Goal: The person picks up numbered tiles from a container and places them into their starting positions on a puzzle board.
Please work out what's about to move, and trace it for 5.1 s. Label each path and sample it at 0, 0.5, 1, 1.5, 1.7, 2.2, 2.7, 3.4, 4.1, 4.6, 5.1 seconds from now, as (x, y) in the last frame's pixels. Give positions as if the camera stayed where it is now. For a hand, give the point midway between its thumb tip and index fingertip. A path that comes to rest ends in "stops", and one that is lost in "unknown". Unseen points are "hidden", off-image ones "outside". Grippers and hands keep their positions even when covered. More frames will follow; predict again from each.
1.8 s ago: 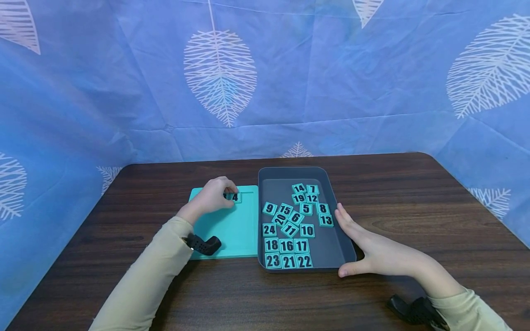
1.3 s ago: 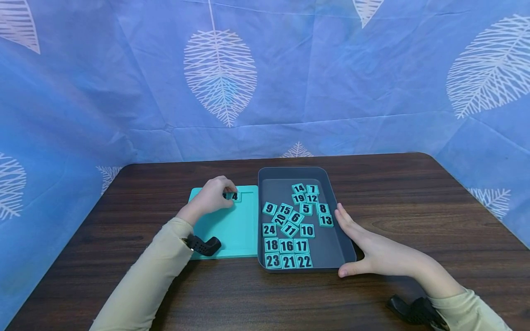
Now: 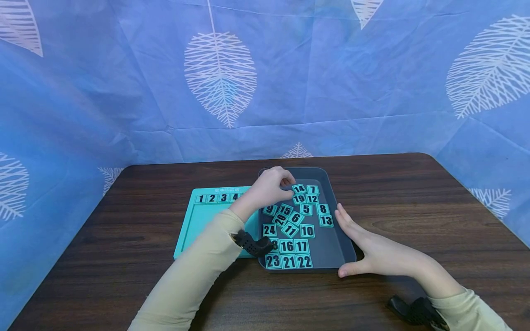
teal tile number 5: (306, 210) (306, 210) (306, 210) (306, 210) (307, 209) (306, 209) (308, 206) (288, 187) (260, 182) (246, 190) (246, 195)
left hand: (300, 189) (318, 196) (318, 202) (317, 207) (317, 209) (318, 210) (319, 208) (299, 189) (270, 181) (256, 190) (256, 196)

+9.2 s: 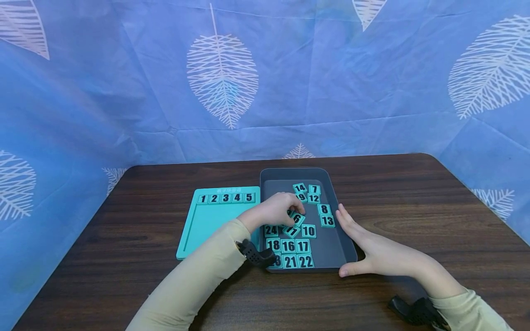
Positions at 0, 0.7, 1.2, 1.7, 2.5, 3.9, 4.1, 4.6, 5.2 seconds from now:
teal tile number 6: (297, 218) (298, 217) (299, 217) (304, 212) (248, 193) (201, 208) stops
left hand: (306, 218) (309, 219) (310, 218) (315, 213) (257, 194) (211, 208) stops

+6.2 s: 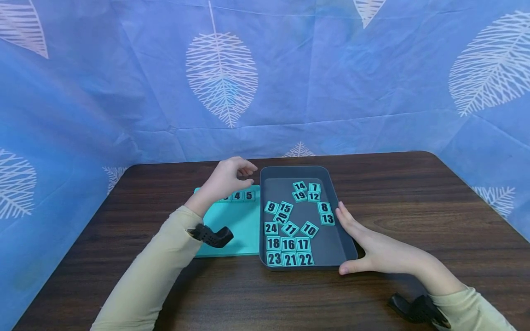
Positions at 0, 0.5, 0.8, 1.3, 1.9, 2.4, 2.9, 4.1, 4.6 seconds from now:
left hand: (261, 177) (287, 177) (302, 179) (321, 183) (329, 184) (325, 187) (324, 189) (328, 195) (327, 194)

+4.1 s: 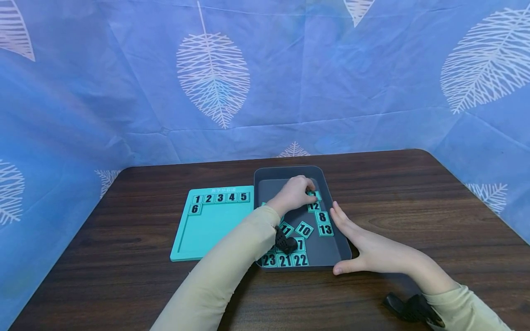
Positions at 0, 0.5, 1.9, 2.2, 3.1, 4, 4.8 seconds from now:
teal tile number 7: (314, 196) (314, 195) (319, 187) (316, 183) (277, 189) (232, 201) (211, 207)
left hand: (322, 195) (321, 194) (325, 188) (321, 184) (282, 190) (238, 202) (217, 207)

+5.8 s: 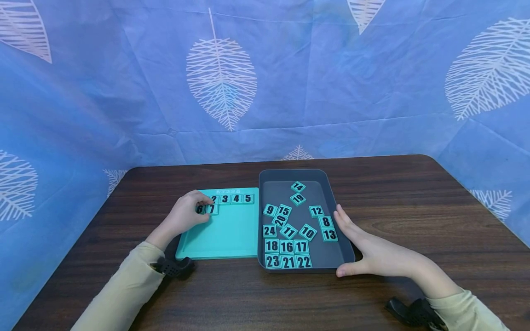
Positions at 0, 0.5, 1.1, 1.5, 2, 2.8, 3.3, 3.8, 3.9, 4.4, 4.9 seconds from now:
left hand: (218, 210) (217, 210) (237, 200) (266, 195) (304, 199) (333, 204) (333, 211) (331, 219) stops

